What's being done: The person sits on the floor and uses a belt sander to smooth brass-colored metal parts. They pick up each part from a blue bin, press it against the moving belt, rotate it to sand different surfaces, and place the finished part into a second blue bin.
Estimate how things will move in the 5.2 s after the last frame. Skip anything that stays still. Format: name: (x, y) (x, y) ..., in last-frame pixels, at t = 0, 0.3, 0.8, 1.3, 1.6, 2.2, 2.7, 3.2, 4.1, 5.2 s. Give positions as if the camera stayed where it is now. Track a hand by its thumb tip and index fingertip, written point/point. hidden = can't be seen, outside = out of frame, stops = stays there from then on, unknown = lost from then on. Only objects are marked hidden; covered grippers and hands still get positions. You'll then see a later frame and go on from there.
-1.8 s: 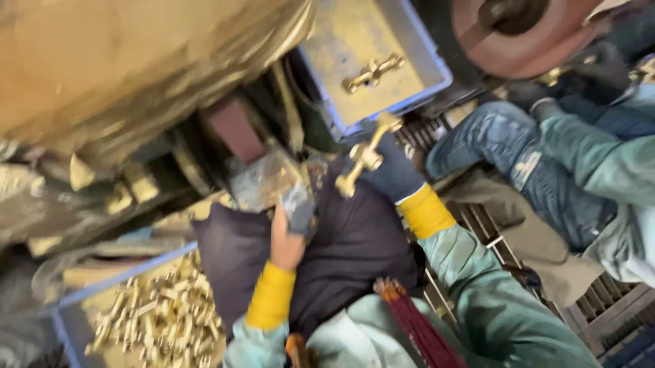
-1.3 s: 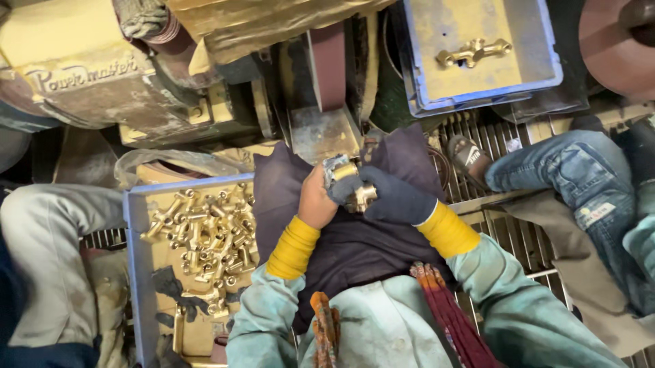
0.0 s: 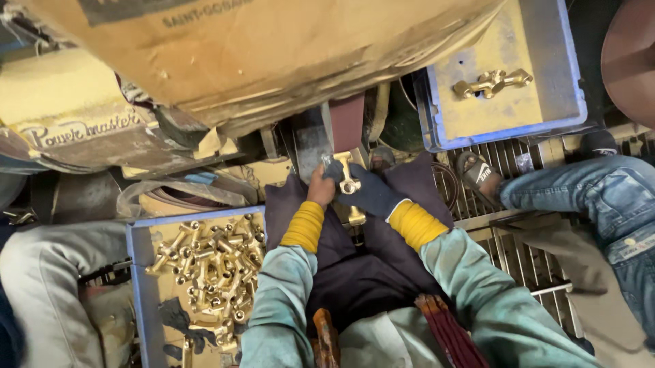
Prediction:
brass faucet body: (350, 187) (351, 191) (349, 176) (348, 185) (348, 192) (352, 178) (366, 224) (362, 241) (354, 178) (347, 177)
left hand: (332, 177)/(335, 160) (333, 179)/(337, 166) (335, 165)/(337, 157) (334, 170)/(335, 161) (335, 177)/(336, 168) (341, 161)/(342, 158) (327, 193)/(330, 180) (360, 223)/(351, 205) (338, 168)/(335, 156) (331, 167)/(338, 162)
right hand: (339, 198)/(336, 170) (341, 206)/(345, 176) (340, 184)/(333, 165) (336, 196)/(335, 172) (338, 205)/(334, 180) (343, 184)/(339, 164) (360, 247)/(351, 214) (363, 271)/(352, 238) (344, 183)/(337, 160) (335, 180)/(334, 182)

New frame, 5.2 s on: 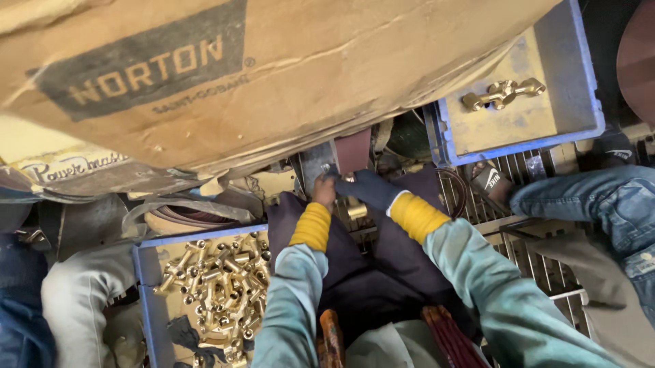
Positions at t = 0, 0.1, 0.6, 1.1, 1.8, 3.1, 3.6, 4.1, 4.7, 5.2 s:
brass faucet body: (351, 185) (351, 186) (369, 220) (366, 255) (346, 199) (351, 199) (347, 201) (349, 189) (349, 209) (350, 189)
left hand: (334, 174)/(341, 168) (334, 176)/(338, 168) (321, 210)/(324, 202) (350, 260)/(348, 242) (335, 179)/(338, 175) (334, 187)/(341, 173) (331, 187)/(333, 178) (333, 174)/(335, 166) (336, 191)/(335, 183) (339, 173)/(342, 171)
right hand: (339, 190)/(337, 191) (340, 191)/(338, 186) (356, 236)/(364, 206) (386, 272)/(393, 233) (339, 218)/(338, 186) (341, 215)/(342, 186) (341, 219)/(339, 187) (341, 198)/(335, 179) (339, 225)/(338, 197) (342, 195)/(338, 182)

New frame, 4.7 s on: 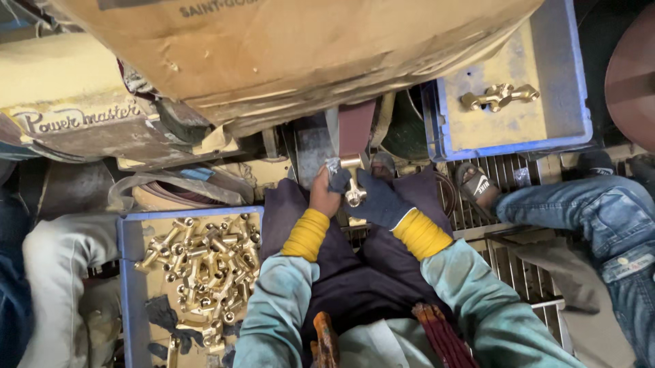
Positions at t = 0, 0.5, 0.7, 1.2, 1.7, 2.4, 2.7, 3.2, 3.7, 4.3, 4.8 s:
brass faucet body: (354, 193) (355, 177) (353, 177) (374, 241) (376, 243) (357, 186) (356, 172) (356, 192) (356, 174) (385, 251) (401, 219)
left hand: (342, 175)/(342, 168) (344, 162)/(347, 160) (340, 161)/(343, 155) (335, 200)/(337, 184) (375, 224)/(364, 208) (343, 172)/(343, 162) (343, 160)/(343, 153) (347, 173)/(344, 165) (340, 164)/(343, 158) (344, 222)/(343, 194) (353, 228)/(351, 200)
right hand: (344, 206)/(345, 179) (348, 180)/(344, 168) (347, 184)/(344, 168) (370, 263)/(355, 223) (366, 263)/(362, 241) (347, 196)/(343, 177) (346, 175)/(337, 170) (344, 205)/(348, 178) (344, 179)/(339, 173) (390, 253)/(370, 231) (411, 235)/(407, 212)

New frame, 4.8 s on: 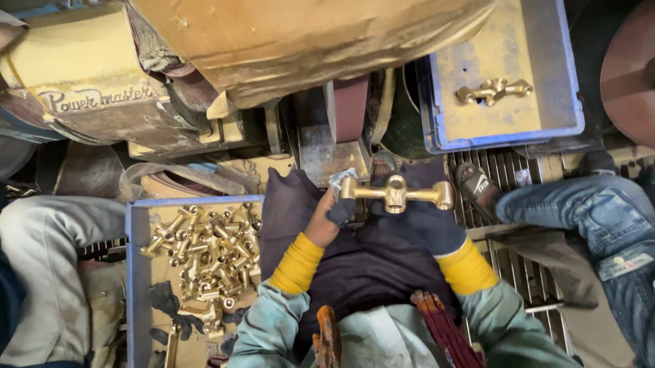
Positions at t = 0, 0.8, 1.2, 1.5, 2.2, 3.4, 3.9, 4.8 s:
brass faucet body: (396, 194) (381, 120) (385, 126) (385, 133) (406, 163) (384, 119) (387, 130) (395, 231)
left hand: (349, 202)/(349, 176) (356, 163)/(358, 151) (358, 148)/(361, 148) (354, 146)/(356, 145) (366, 170)/(366, 166) (359, 151)/(364, 153) (356, 143)/(358, 144) (362, 213)/(368, 189)
right hand: (406, 211)/(402, 189) (379, 118)/(375, 115) (384, 121)/(380, 120) (380, 124)/(374, 122) (420, 166)/(414, 147) (377, 116)/(377, 118) (379, 128)/(379, 128) (401, 239)/(380, 220)

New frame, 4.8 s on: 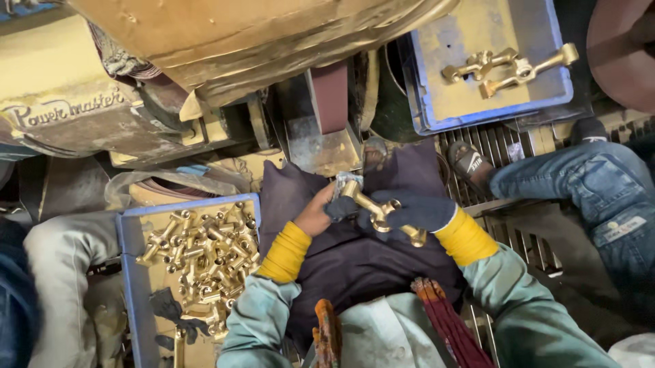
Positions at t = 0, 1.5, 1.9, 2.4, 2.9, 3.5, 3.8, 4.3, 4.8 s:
brass faucet body: (382, 214) (362, 116) (364, 128) (397, 173) (379, 148) (362, 104) (363, 107) (362, 120) (379, 188)
left hand: (349, 200)/(352, 176) (335, 136)/(337, 134) (335, 143)/(337, 145) (342, 194)/(348, 199) (344, 177)/(341, 154) (342, 133)/(346, 138) (340, 133)/(344, 138) (337, 134)/(340, 139) (345, 214)/(337, 183)
right hand: (387, 221)/(365, 204) (362, 113)/(353, 116) (348, 147)/(353, 137) (384, 169)/(392, 141) (375, 161)/(377, 137) (357, 99)/(356, 100) (362, 103)/(358, 103) (354, 128)/(354, 124) (374, 206)/(369, 179)

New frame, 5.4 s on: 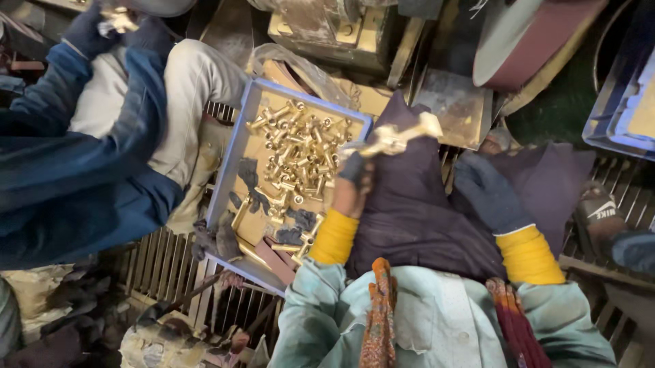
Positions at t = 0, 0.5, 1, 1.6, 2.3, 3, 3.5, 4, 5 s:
brass faucet body: outside outside outside outside (497, 194) (485, 182) (475, 148) (468, 148) (477, 149)
left hand: (355, 155)/(364, 155) (315, 162)/(324, 155) (458, 107)/(471, 115) (466, 99)/(478, 107) (525, 171)/(540, 142) (534, 163)/(540, 132) (497, 117)/(496, 112) (473, 122)/(483, 112) (469, 126)/(474, 114)
right hand: (461, 182)/(465, 161) (469, 180)/(472, 160) outside outside (563, 197)/(542, 188) (518, 192)/(524, 169) (474, 150)/(493, 130) (468, 144)/(482, 119) (487, 121)/(482, 108)

